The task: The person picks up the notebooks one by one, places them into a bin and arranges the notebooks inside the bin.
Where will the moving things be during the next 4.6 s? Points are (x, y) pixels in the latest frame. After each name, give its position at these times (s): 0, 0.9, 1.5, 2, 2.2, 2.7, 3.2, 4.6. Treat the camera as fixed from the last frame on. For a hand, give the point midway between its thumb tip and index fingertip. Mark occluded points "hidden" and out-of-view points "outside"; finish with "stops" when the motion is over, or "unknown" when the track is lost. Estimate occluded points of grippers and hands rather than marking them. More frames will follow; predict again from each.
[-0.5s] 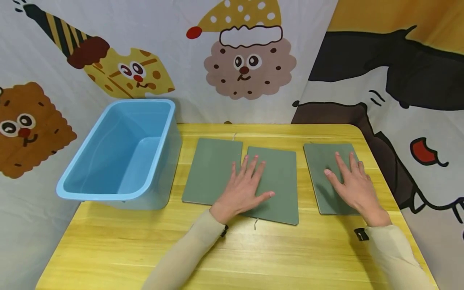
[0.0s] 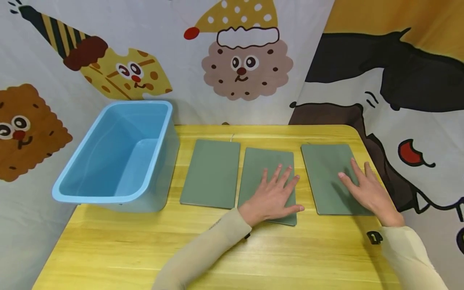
green notebook: (335, 178) (336, 179) (339, 182) (341, 181) (342, 179) (343, 178) (330, 176) (255, 159)
left hand: (304, 192) (325, 209) (323, 210) (323, 210) (321, 209) (305, 191) (288, 179) (176, 151)
right hand: (350, 167) (351, 178) (355, 177) (364, 174) (366, 172) (370, 170) (359, 168) (286, 149)

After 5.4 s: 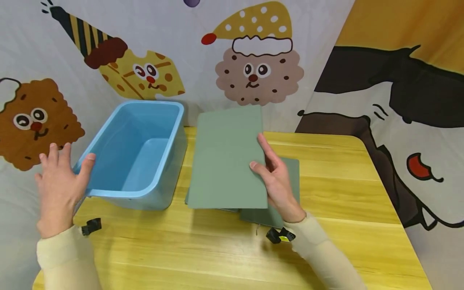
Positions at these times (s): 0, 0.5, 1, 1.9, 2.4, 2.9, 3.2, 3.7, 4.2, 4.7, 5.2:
green notebook: (228, 158) (221, 160) (199, 147) (151, 140) (140, 146) (149, 152) (170, 164) stops
right hand: (256, 149) (248, 150) (229, 136) (178, 126) (160, 129) (156, 135) (179, 134) (240, 150) (270, 172) (236, 180) (182, 192)

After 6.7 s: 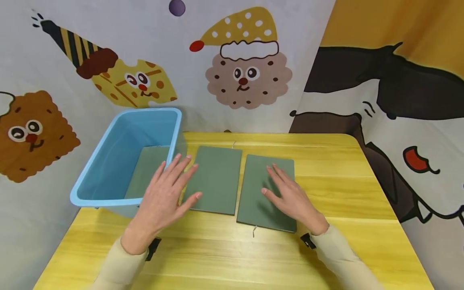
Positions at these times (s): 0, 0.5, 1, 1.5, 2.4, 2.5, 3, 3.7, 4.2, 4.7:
green notebook: (267, 192) (267, 192) (267, 192) (267, 192) (270, 190) (270, 190) (270, 189) (277, 185) (280, 183) (280, 179)
left hand: (199, 179) (247, 194) (255, 208) (254, 211) (255, 211) (254, 211) (255, 211) (243, 196) (231, 183) (207, 170)
right hand: (266, 179) (289, 182) (287, 186) (285, 184) (291, 174) (289, 175) (289, 184) (298, 176) (305, 174) (307, 167)

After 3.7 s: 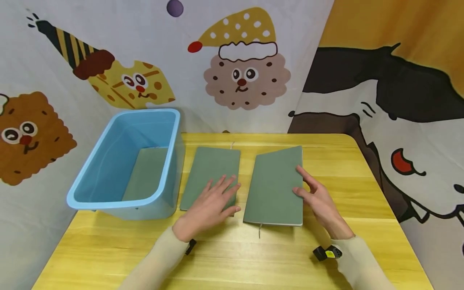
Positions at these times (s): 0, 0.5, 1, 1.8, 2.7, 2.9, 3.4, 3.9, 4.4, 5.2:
green notebook: (276, 186) (279, 185) (279, 180) (259, 175) (218, 169) (207, 167) (175, 162) (159, 151) (145, 152) (131, 155)
left hand: (242, 197) (229, 184) (205, 172) (145, 164) (94, 165) (89, 167) (89, 168) (83, 167) unknown
right hand: (297, 177) (303, 175) (306, 168) (289, 162) (248, 153) (238, 151) (207, 143) (187, 135) (169, 136) (147, 140)

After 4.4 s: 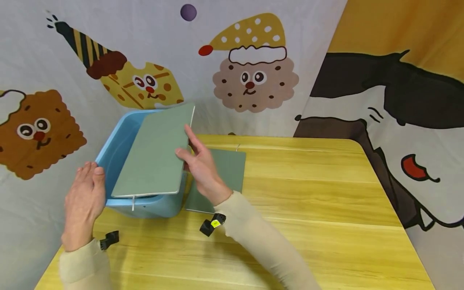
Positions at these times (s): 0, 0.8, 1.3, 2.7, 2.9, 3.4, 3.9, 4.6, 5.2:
green notebook: (157, 152) (143, 155) (142, 157) (152, 172) stops
right hand: (180, 136) (158, 140) (155, 143) (250, 168) (257, 170) (266, 174) (265, 174) (246, 175) (236, 177)

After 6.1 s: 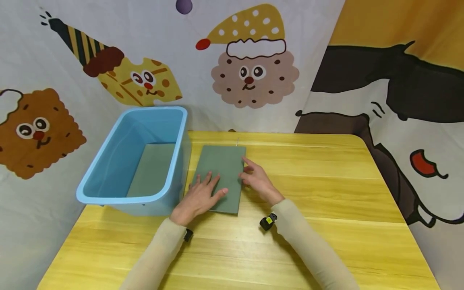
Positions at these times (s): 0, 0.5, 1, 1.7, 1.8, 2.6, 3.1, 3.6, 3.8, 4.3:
green notebook: (219, 178) (221, 177) (226, 177) (232, 180) (234, 180) (244, 180) (246, 175) (247, 171) (245, 168) (236, 164)
left hand: (224, 183) (222, 181) (227, 183) (231, 191) (231, 192) (230, 184) (219, 172) (184, 160) (171, 158) (135, 157)
right hand: (242, 166) (240, 164) (242, 164) (249, 172) (251, 171) (264, 170) (271, 165) (274, 160) (273, 158) (267, 152)

